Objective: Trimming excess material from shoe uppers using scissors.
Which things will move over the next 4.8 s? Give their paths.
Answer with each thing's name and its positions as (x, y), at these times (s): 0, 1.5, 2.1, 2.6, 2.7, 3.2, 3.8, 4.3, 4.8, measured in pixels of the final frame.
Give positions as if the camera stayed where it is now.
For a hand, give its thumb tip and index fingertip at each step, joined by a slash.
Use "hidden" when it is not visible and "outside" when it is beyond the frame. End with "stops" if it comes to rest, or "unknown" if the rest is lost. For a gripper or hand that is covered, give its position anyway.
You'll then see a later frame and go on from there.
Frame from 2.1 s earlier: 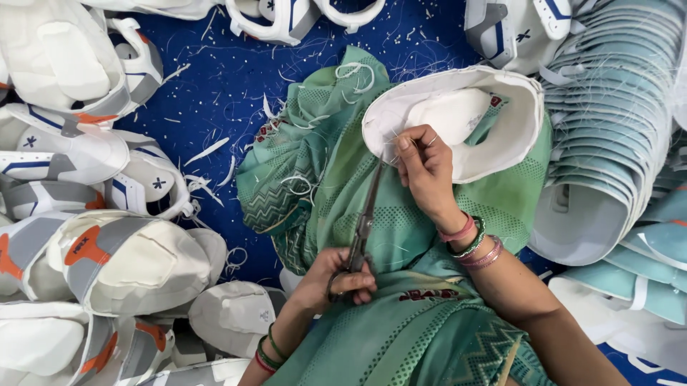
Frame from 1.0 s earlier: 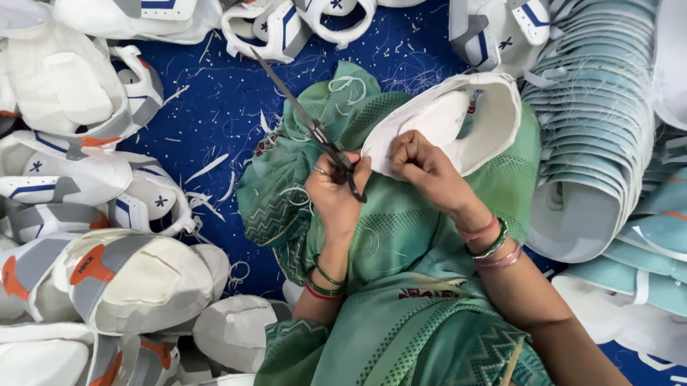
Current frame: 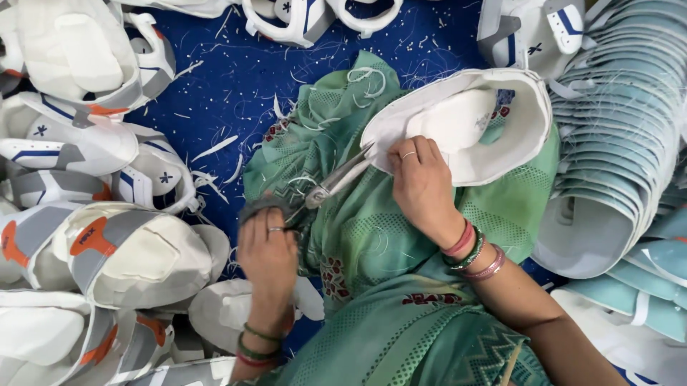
large metal scissors: (316, 197) (311, 192) (324, 109) (327, 94) (328, 95) (322, 96) (317, 97) (318, 96) (309, 188)
left hand: (289, 230)/(279, 207) (262, 209)/(268, 192) (358, 152)/(346, 142) (371, 138)/(357, 135) (371, 137)/(359, 136) (366, 137)/(356, 135) (361, 136)/(353, 135) (363, 138)/(353, 135) (275, 220)/(271, 191)
right hand: (395, 160)/(395, 152) (397, 152)/(398, 150) (390, 182)/(384, 178) (394, 160)/(383, 146) (394, 159)/(379, 144) (391, 147)/(392, 135) (385, 151)/(380, 135) (391, 155)/(381, 143) (386, 147)/(384, 140)

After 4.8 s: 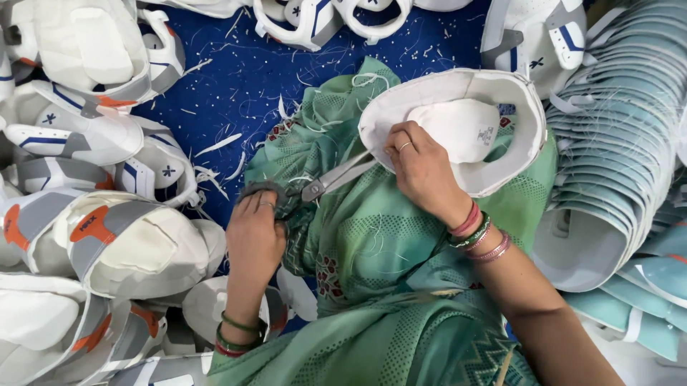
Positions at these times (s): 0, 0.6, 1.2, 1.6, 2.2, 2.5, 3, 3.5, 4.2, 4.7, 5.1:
large metal scissors: (313, 190) (349, 97) (350, 146) (337, 150) (354, 167) (349, 172) (357, 174) (359, 170) (317, 233) (308, 230) (314, 229)
white shoe upper with grey and blue trim: (454, 131) (458, 131) (473, 223) (456, 216) (465, 227) (459, 227) (466, 230) (463, 232) (449, 240) (429, 229) (424, 237)
left hand: (278, 220)/(275, 192) (358, 164)/(357, 133) (423, 200)/(395, 167) (407, 192)/(378, 175) (412, 212)/(382, 192) (409, 213)/(380, 194) (411, 219)/(385, 196) (407, 218)/(380, 194) (253, 257)/(259, 218) (237, 251)/(244, 223) (246, 252)/(245, 231)
right hand: (391, 153)/(390, 145) (398, 172)/(392, 142) (482, 169)/(478, 168) (487, 158)/(491, 154) (477, 189)/(462, 174) (475, 189)/(451, 178) (479, 203)/(457, 178) (479, 213)/(473, 202) (443, 211)/(437, 200) (426, 177)/(427, 174) (436, 168)/(433, 173)

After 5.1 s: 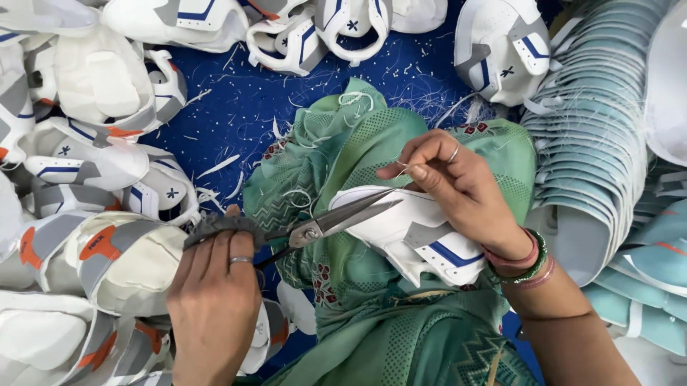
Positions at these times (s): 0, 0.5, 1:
large metal scissors: (306, 234) (274, 202) (288, 133)
white shoe upper with grey and blue trim: (409, 233) (409, 233) (400, 192)
left hand: (242, 256)/(242, 237) (284, 252)/(262, 205) (340, 179)/(344, 156)
right hand: (415, 169)/(413, 174) (424, 160)/(418, 164) (448, 147)/(433, 133)

